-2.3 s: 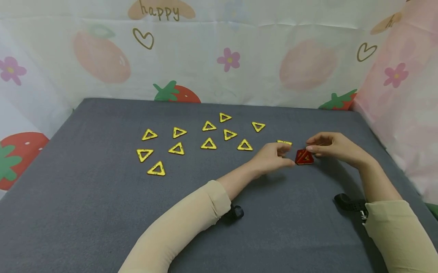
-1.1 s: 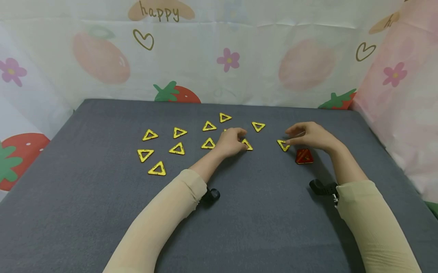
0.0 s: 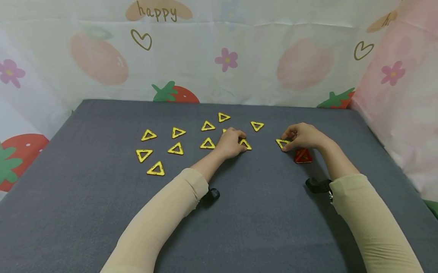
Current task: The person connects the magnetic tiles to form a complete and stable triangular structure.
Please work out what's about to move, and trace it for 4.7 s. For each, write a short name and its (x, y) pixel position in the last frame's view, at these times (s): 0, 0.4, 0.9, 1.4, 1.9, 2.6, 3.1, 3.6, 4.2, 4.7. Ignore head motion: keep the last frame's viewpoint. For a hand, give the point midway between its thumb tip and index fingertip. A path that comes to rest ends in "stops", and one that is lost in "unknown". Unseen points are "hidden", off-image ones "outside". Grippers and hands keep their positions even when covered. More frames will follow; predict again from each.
yellow and red triangular magnetic tile: (245, 145) (245, 147) (244, 151) (240, 160) (233, 179) (217, 199) stops
yellow and red triangular magnetic tile: (283, 143) (282, 144) (282, 143) (282, 144) (282, 143) (282, 143) (282, 143) (283, 142) (275, 140) (259, 142)
left hand: (242, 141) (243, 144) (243, 144) (239, 153) (231, 169) (217, 189) (214, 192) stops
right hand: (275, 144) (275, 144) (275, 144) (274, 144) (274, 144) (274, 144) (275, 144) (274, 144) (267, 139) (252, 141)

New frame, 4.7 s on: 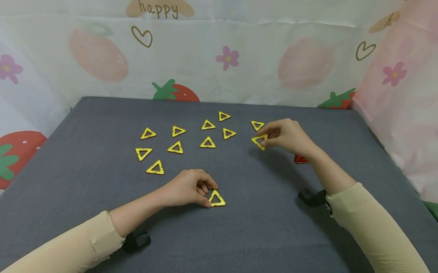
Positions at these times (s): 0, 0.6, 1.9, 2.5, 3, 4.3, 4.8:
yellow and red triangular magnetic tile: (260, 141) (242, 166) (225, 193) stops
left hand: (212, 194) (212, 194) (211, 194) (210, 194) (210, 195) (170, 154) (160, 162)
right hand: (253, 141) (236, 162) (220, 189) (217, 194) stops

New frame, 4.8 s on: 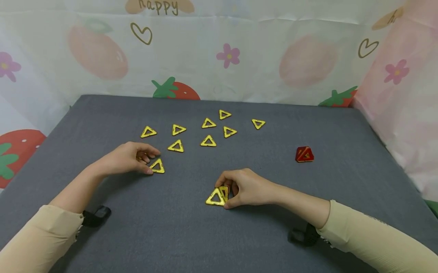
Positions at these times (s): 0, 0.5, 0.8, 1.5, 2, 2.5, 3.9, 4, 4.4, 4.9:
yellow and red triangular magnetic tile: (157, 167) (157, 167) (157, 166) (158, 168) (181, 170) (200, 186) (210, 192) stops
left hand: (160, 161) (161, 162) (160, 163) (162, 162) (182, 167) (200, 182) (209, 191) (209, 191) (210, 193) (211, 195)

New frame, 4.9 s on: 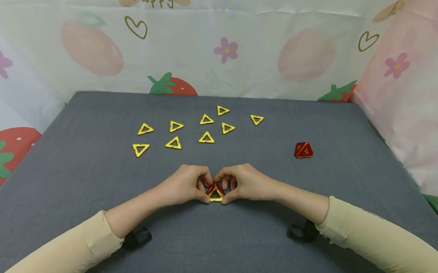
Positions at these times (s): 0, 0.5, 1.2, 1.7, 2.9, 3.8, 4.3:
left hand: (209, 191) (210, 191) (209, 190) (209, 191) (148, 142) (144, 149) (146, 144)

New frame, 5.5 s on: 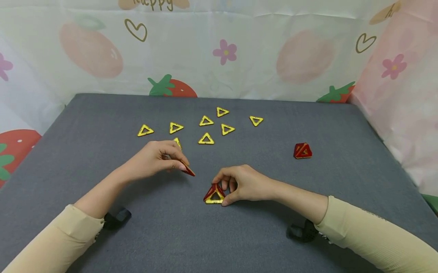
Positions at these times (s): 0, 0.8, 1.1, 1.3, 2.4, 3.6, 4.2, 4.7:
yellow and red triangular magnetic tile: (215, 198) (215, 198) (215, 198) (215, 198) (214, 200) (214, 199) (218, 191) (233, 171)
yellow and red triangular magnetic tile: (220, 191) (220, 192) (222, 193) (222, 193) (218, 191) (218, 192) (221, 183) (236, 165)
yellow and red triangular magnetic tile: (209, 193) hidden hidden hidden (211, 192) (211, 192) (215, 184) (229, 165)
yellow and red triangular magnetic tile: (188, 170) (215, 194) (216, 195) (217, 196) (215, 195) (215, 195) (218, 187) (233, 168)
left hand: (186, 165) (214, 189) (216, 191) (216, 192) (209, 192) (208, 194) (213, 186) (226, 167)
right hand: (215, 191) (217, 192) (217, 192) (217, 192) (218, 195) (218, 195) (220, 185) (233, 167)

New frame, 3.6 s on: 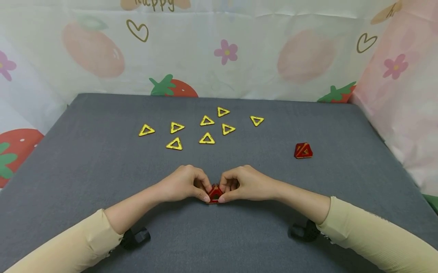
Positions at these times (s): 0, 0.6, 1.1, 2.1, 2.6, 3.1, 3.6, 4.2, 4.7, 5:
yellow and red triangular magnetic tile: (215, 199) (219, 190) (233, 171) (271, 147) (277, 151) stops
yellow and red triangular magnetic tile: (219, 191) (222, 182) (237, 164) (274, 141) (281, 145) (282, 148) stops
yellow and red triangular magnetic tile: (211, 192) (215, 183) (230, 164) (268, 141) (274, 145) stops
yellow and red triangular magnetic tile: (216, 195) (219, 186) (233, 167) (272, 144) (278, 148) (279, 151) stops
left hand: (208, 193) (213, 185) (227, 167) (261, 142) (267, 146) (268, 148) (268, 149) (267, 144) (252, 138) (236, 136)
right hand: (219, 195) (221, 184) (234, 166) (268, 142) (271, 141) (273, 145) (274, 145) (273, 142) (263, 133) (254, 127)

